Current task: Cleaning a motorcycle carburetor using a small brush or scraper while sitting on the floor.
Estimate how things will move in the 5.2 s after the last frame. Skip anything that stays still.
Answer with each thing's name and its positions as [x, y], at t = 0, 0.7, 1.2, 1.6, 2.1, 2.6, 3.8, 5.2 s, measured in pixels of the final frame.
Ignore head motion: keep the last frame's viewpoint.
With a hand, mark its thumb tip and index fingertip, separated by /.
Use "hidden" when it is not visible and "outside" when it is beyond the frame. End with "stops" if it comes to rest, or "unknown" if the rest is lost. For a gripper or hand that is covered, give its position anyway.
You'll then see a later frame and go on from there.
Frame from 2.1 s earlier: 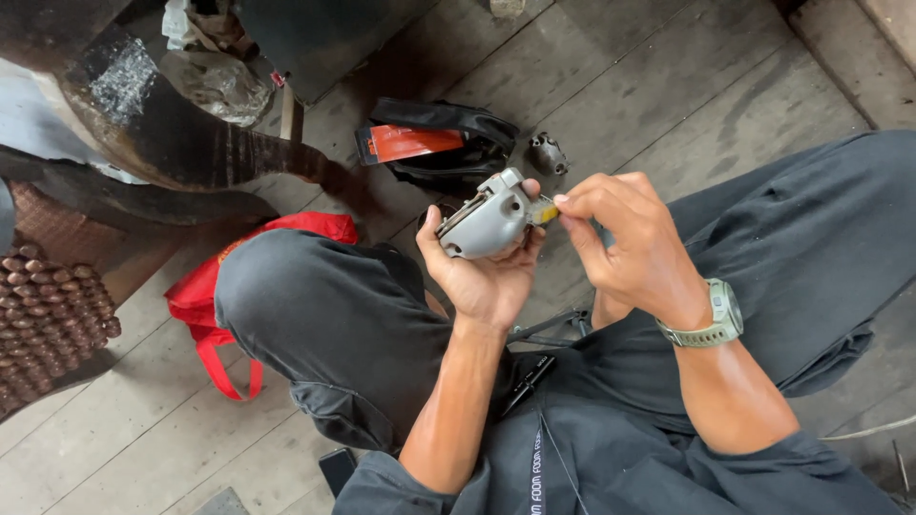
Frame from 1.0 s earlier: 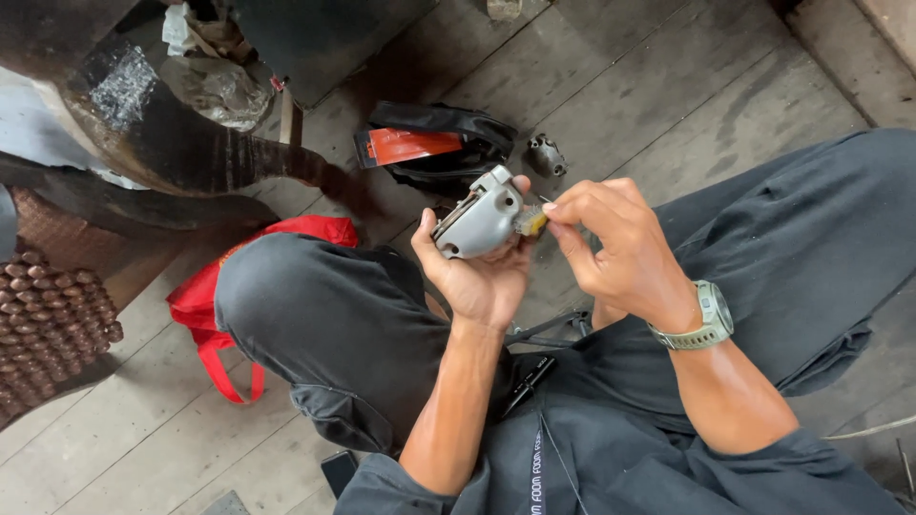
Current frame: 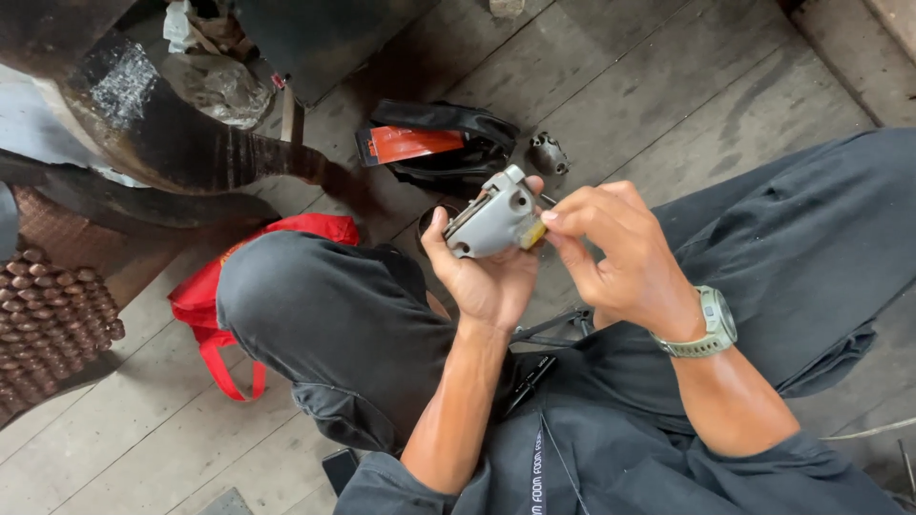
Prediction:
silver metal engine part: [492, 216] [493, 214] [489, 213] [486, 213] [487, 213] [497, 211] [522, 212] [583, 215]
small yellow-handled brush: [578, 216] [573, 218] [581, 214] [587, 208] [579, 213] [579, 216] [583, 221] [602, 244]
left hand: [427, 204]/[493, 175] [430, 202]/[492, 176] [428, 204]/[490, 175] [426, 204]/[489, 167] [423, 201]/[487, 163] [433, 205]/[492, 162] [458, 215]/[509, 168] outside
right hand: [545, 230]/[549, 229] [541, 234]/[544, 237] [547, 224]/[550, 228] [552, 216]/[553, 220] [547, 220]/[548, 227] [546, 223]/[544, 228] [541, 234]/[559, 186] [640, 199]/[576, 167]

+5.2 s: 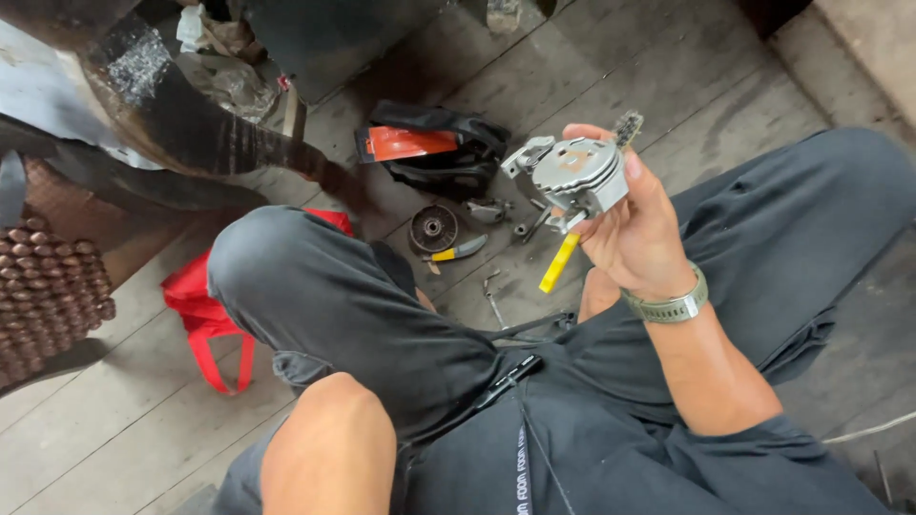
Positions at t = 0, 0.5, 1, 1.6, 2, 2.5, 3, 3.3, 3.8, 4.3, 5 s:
silver metal engine part: [572, 175] [568, 179] [570, 170] [539, 161] [499, 176] stops
small yellow-handled brush: [590, 203] [590, 203] [593, 192] [581, 174] [564, 182] [558, 191] [582, 172] [581, 174] [580, 172] [561, 183] [572, 177]
left hand: outside/[80, 468] [142, 274]/[178, 207] unknown
right hand: [626, 156]/[569, 130] [629, 154]/[573, 130] [625, 152]/[576, 122] [542, 184]/[566, 126] [540, 181]/[547, 158] [525, 194]/[529, 173] [535, 181]/[539, 183] [533, 182]/[536, 190] [536, 179]/[538, 184] [522, 194]/[521, 196] [528, 188]/[525, 187]

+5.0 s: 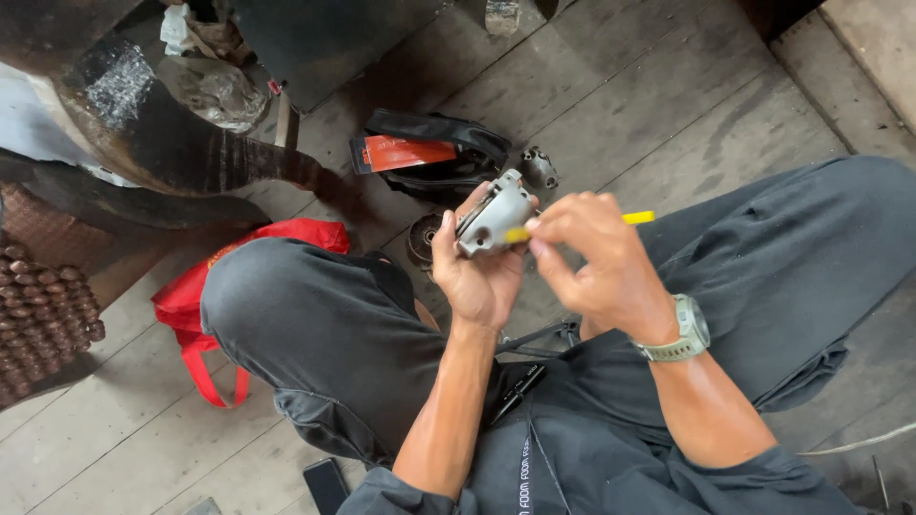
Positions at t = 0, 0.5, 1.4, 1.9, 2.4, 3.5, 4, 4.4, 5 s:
small yellow-handled brush: [578, 226] [584, 224] [594, 215] [589, 219] [574, 232] [601, 216] [594, 221] [597, 217] [574, 231]
right hand: [532, 237]/[529, 236] [533, 233]/[532, 234] [542, 222]/[540, 224] [539, 225]/[538, 230] [527, 238]/[527, 244] [544, 222]/[542, 225] [541, 228]/[539, 232] [540, 226]/[541, 233] [526, 241]/[528, 252]

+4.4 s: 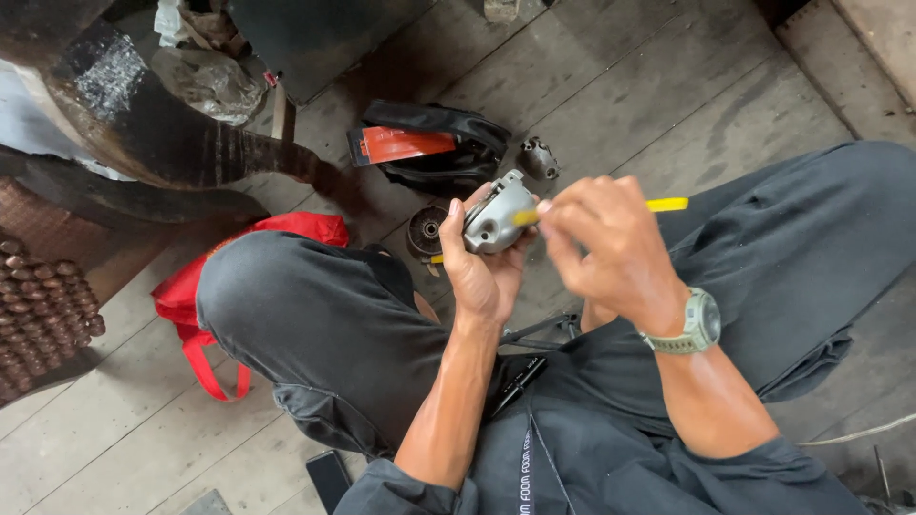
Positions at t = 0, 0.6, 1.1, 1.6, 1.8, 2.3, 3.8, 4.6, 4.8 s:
small yellow-handled brush: [598, 210] [575, 225] [588, 214] [593, 211] [574, 223] [592, 212] [571, 225] [579, 218] [586, 215]
left hand: [448, 203]/[488, 185] [436, 200]/[488, 183] [430, 199]/[498, 184] [425, 202]/[501, 185] stops
right hand: [540, 219]/[541, 226] [526, 235]/[528, 246] [534, 227]/[537, 237] [540, 223]/[542, 232] [526, 237]/[531, 247] [536, 224]/[541, 235] [522, 237]/[527, 244] [527, 234]/[531, 241] [531, 229]/[536, 235]

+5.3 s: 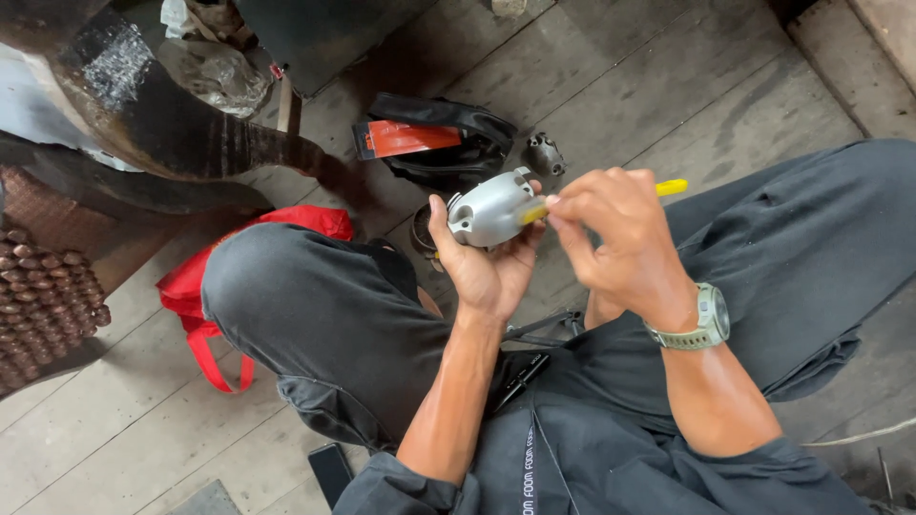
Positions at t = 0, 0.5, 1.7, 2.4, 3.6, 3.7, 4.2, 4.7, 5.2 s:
small yellow-handled brush: [603, 200] [608, 199] [604, 201] [583, 216] [578, 219] [595, 205] [608, 197] [596, 207] [578, 216]
right hand: [545, 216]/[545, 220] [551, 211]/[551, 217] [546, 218]/[549, 223] [532, 232]/[535, 237] [529, 234]/[535, 243] [540, 225]/[545, 232] [553, 212]/[554, 217] [544, 223]/[546, 230] [531, 235]/[534, 240]

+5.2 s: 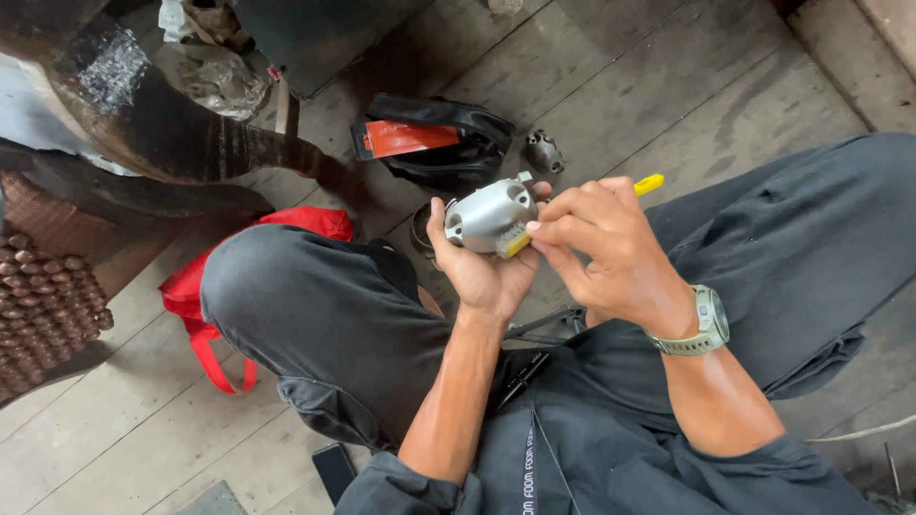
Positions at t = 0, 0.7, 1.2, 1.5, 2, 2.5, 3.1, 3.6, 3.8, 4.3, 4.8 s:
small yellow-handled brush: [581, 215] [600, 201] [597, 207] [600, 204] [605, 200] [603, 205] [589, 212] [603, 205] [598, 209] [587, 215] [583, 216]
right hand: [533, 233]/[537, 239] [548, 218]/[547, 221] [543, 225]/[544, 230] [545, 220]/[545, 224] [550, 218]/[551, 221] [548, 223]/[549, 227] [539, 232]/[542, 236] [548, 226]/[548, 229] [544, 229]/[546, 232] [537, 235]/[539, 240] [534, 236]/[536, 240]

